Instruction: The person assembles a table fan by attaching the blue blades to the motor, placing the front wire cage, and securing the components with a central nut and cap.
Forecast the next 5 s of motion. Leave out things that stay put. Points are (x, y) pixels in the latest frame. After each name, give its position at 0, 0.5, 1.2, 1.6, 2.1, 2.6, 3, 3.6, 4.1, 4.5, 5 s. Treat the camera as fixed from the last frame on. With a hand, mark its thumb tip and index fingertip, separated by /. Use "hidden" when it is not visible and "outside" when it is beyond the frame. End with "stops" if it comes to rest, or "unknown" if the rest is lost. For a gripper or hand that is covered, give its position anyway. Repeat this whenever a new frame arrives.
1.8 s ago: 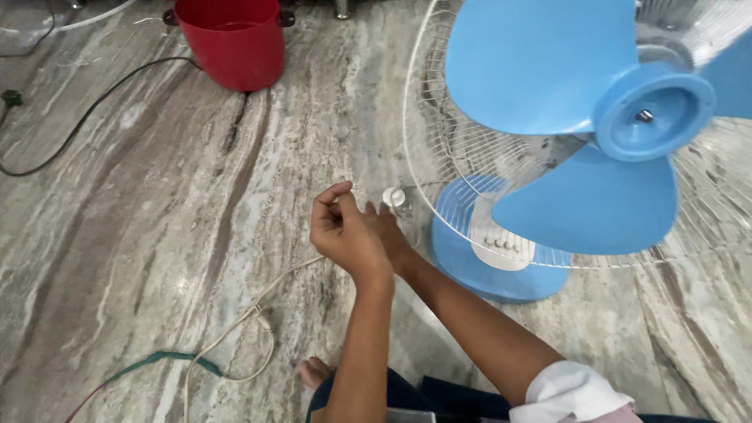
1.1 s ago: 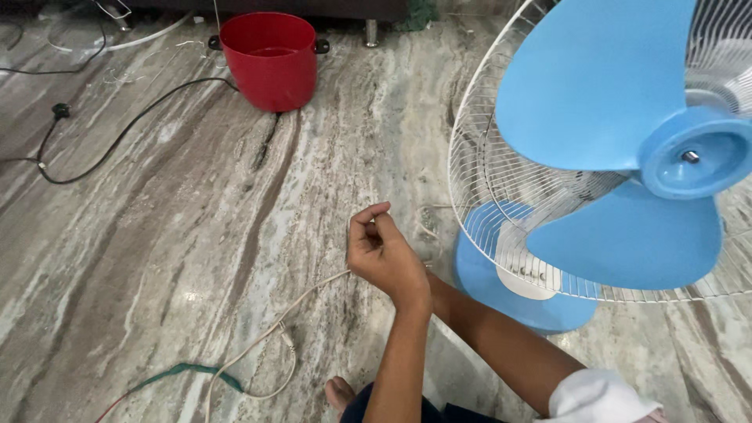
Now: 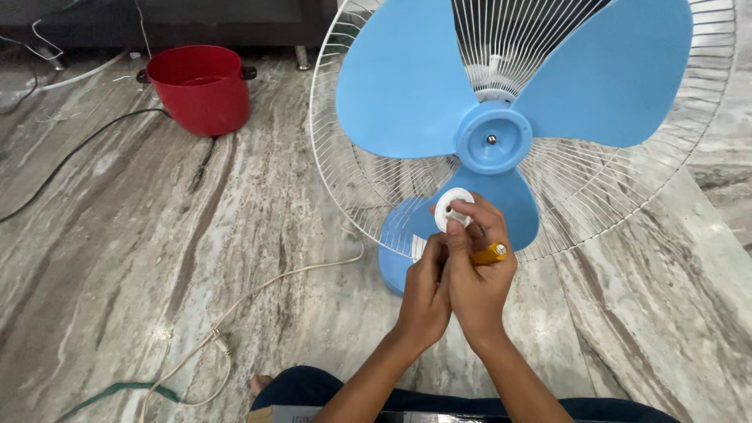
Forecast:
white plastic blade cap nut: (454, 209) (554, 183) (489, 197) (500, 199) (515, 169) (487, 143) stops
yellow-handled screwdriver: (484, 255) (435, 231) (338, 266) (352, 272) stops
left hand: (458, 255)/(462, 245) (396, 243)/(397, 242) (335, 234)/(334, 236) (339, 232)/(312, 231) (336, 145)/(320, 130) (447, 171)/(459, 132) (455, 184)/(470, 134) (459, 191)/(478, 142) (464, 190)/(474, 139) (464, 188)/(472, 157) (472, 197)/(473, 140)
right hand: (454, 224)/(454, 208) (565, 191)/(575, 165) (501, 203)/(499, 181) (514, 205)/(509, 180) (501, 187)/(534, 146) (480, 158)/(494, 129) (492, 164)/(485, 121) (484, 169)/(498, 138) (513, 177)/(512, 122) (497, 179)/(486, 135) (510, 180)/(502, 144)

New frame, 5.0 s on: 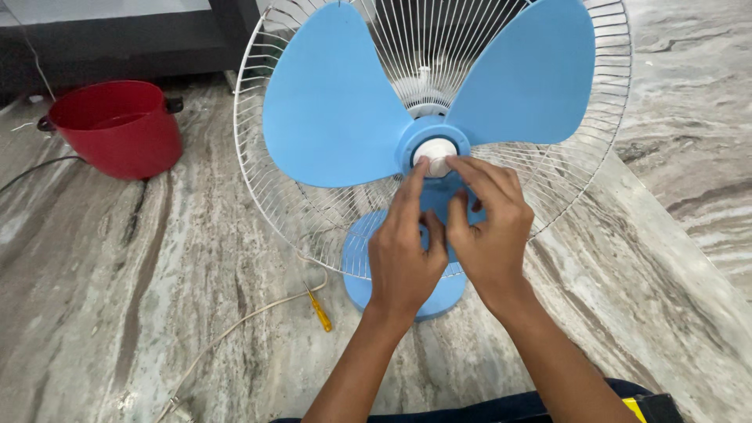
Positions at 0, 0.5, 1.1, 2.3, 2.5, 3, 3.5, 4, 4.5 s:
left hand: (429, 214)/(421, 159) (427, 221)/(415, 158) (428, 224)/(416, 160) (429, 224)/(394, 155) (422, 224)/(401, 146) (423, 224)/(398, 154) (427, 222)/(397, 153) (422, 225)/(403, 149) (420, 219)/(403, 151)
right hand: (463, 192)/(450, 159) (465, 190)/(451, 152) (461, 191)/(449, 153) (448, 194)/(438, 147) (464, 201)/(473, 151) (453, 198)/(445, 146) (451, 206)/(455, 141) (449, 219)/(463, 152) (453, 211)/(459, 153)

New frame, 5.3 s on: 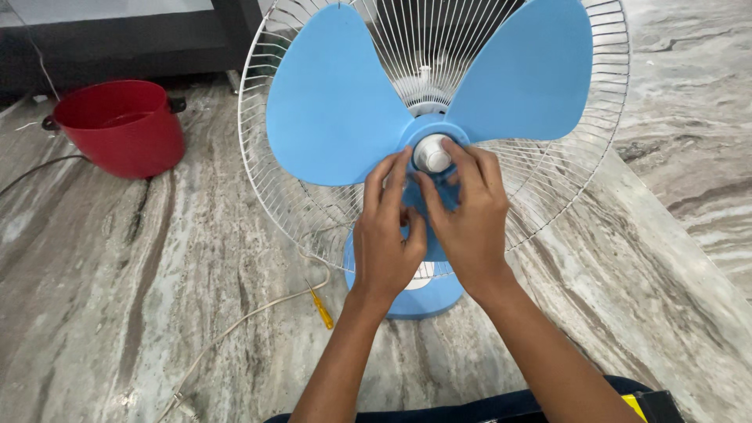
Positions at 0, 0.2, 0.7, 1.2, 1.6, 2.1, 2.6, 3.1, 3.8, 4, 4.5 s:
left hand: (410, 213)/(404, 148) (407, 217)/(409, 152) (402, 214)/(400, 160) (395, 202)/(386, 195) (369, 193)/(364, 186) (391, 232)/(383, 225) (331, 204)/(315, 192) (312, 180)/(313, 177) (380, 228)/(397, 212) (393, 213)/(402, 187) (394, 208)/(377, 174)
right hand: (422, 178)/(443, 145) (424, 166)/(433, 138) (429, 181)/(421, 151) (412, 167)/(419, 140) (436, 179)/(414, 154) (414, 172)/(414, 146) (411, 173)/(418, 146) (425, 178)/(412, 152) (412, 170)/(421, 146) (412, 163)/(422, 142) (409, 168)/(413, 146)

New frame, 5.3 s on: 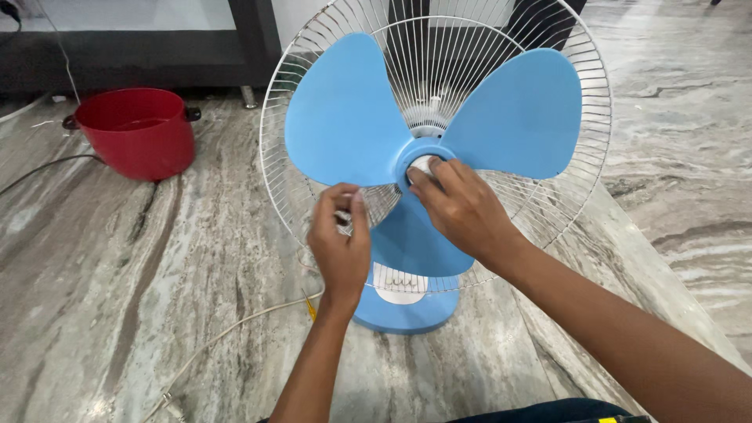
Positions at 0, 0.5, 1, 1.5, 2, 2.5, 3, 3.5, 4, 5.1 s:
left hand: (358, 201)/(355, 191) (271, 193)/(288, 174) (265, 205)/(283, 184) (269, 203)/(291, 186) (270, 200)/(298, 205) (274, 203)/(297, 195) (279, 202)/(294, 182) (294, 211)/(262, 209) (419, 207)/(412, 169) (413, 200)/(395, 163)
right hand: (415, 197)/(414, 169) (586, 168)/(553, 177) (588, 175)/(554, 183) (587, 170)/(554, 179) (582, 164)/(550, 174) (429, 209)/(454, 163) (403, 187)/(447, 144) (403, 192)/(445, 147) (423, 184)/(441, 159) (429, 193)/(424, 176)

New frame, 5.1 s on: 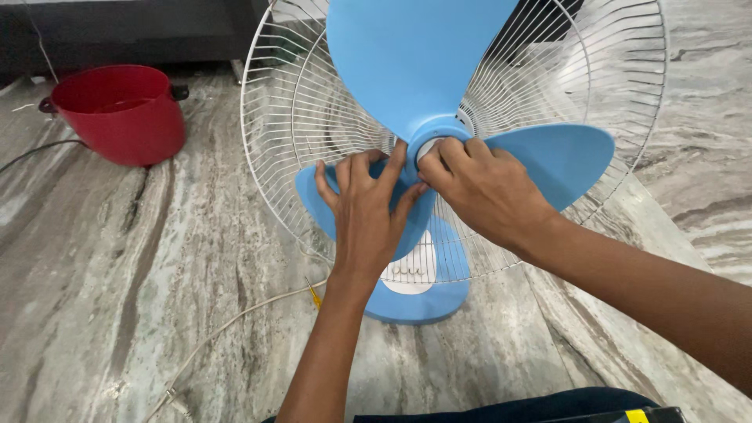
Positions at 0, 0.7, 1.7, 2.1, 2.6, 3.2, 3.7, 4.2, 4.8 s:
white plastic blade cap nut: (432, 153) (435, 153) (433, 153) (432, 152) (437, 154) (437, 155) (447, 156) (445, 158) (453, 159)
blue three-blade propeller: (437, 148) (438, 149) (438, 149) (436, 148) (438, 149) (438, 149) (447, 151) stops
left hand: (425, 185)/(404, 142) (423, 188)/(403, 145) (424, 188)/(401, 147) (427, 189)/(401, 147) (426, 190)/(401, 149) (424, 192)/(404, 145) (434, 194)/(406, 152) (439, 195)/(408, 155) (439, 190)/(405, 156)
right hand: (442, 176)/(437, 157) (444, 174)/(439, 156) (450, 178)/(434, 160) (446, 176)/(437, 157) (449, 179)/(437, 158) (442, 182)/(435, 161) (430, 170)/(445, 151) (453, 178)/(442, 159) (442, 190)/(467, 147)

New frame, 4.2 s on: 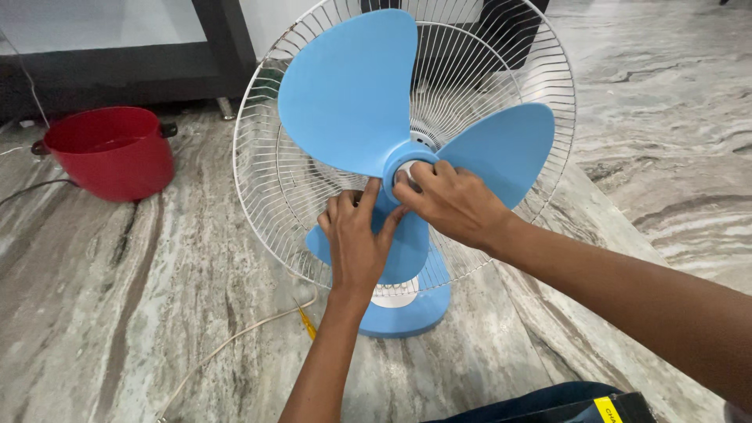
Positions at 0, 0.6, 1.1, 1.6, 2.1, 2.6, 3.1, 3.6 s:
white plastic blade cap nut: (410, 175) (413, 175) (430, 177) (430, 177) (413, 165) (411, 174) (413, 176) (438, 187)
blue three-blade propeller: (412, 172) (415, 171) (430, 173) (430, 173) (413, 162) (414, 171) (416, 171) (438, 183)
left hand: (407, 209)/(378, 175) (406, 204)/(374, 175) (386, 220)/(379, 202) (371, 231)/(356, 217) (339, 236)/(309, 221) (316, 229)/(288, 212) (311, 228)/(288, 211) (378, 258)/(352, 225)
right hand: (420, 193)/(407, 177) (406, 203)/(425, 165) (469, 217)/(471, 178) (444, 220)/(457, 185) (401, 181)/(413, 155) (418, 200)/(401, 175) (423, 199)/(401, 173) (491, 283)/(482, 205)

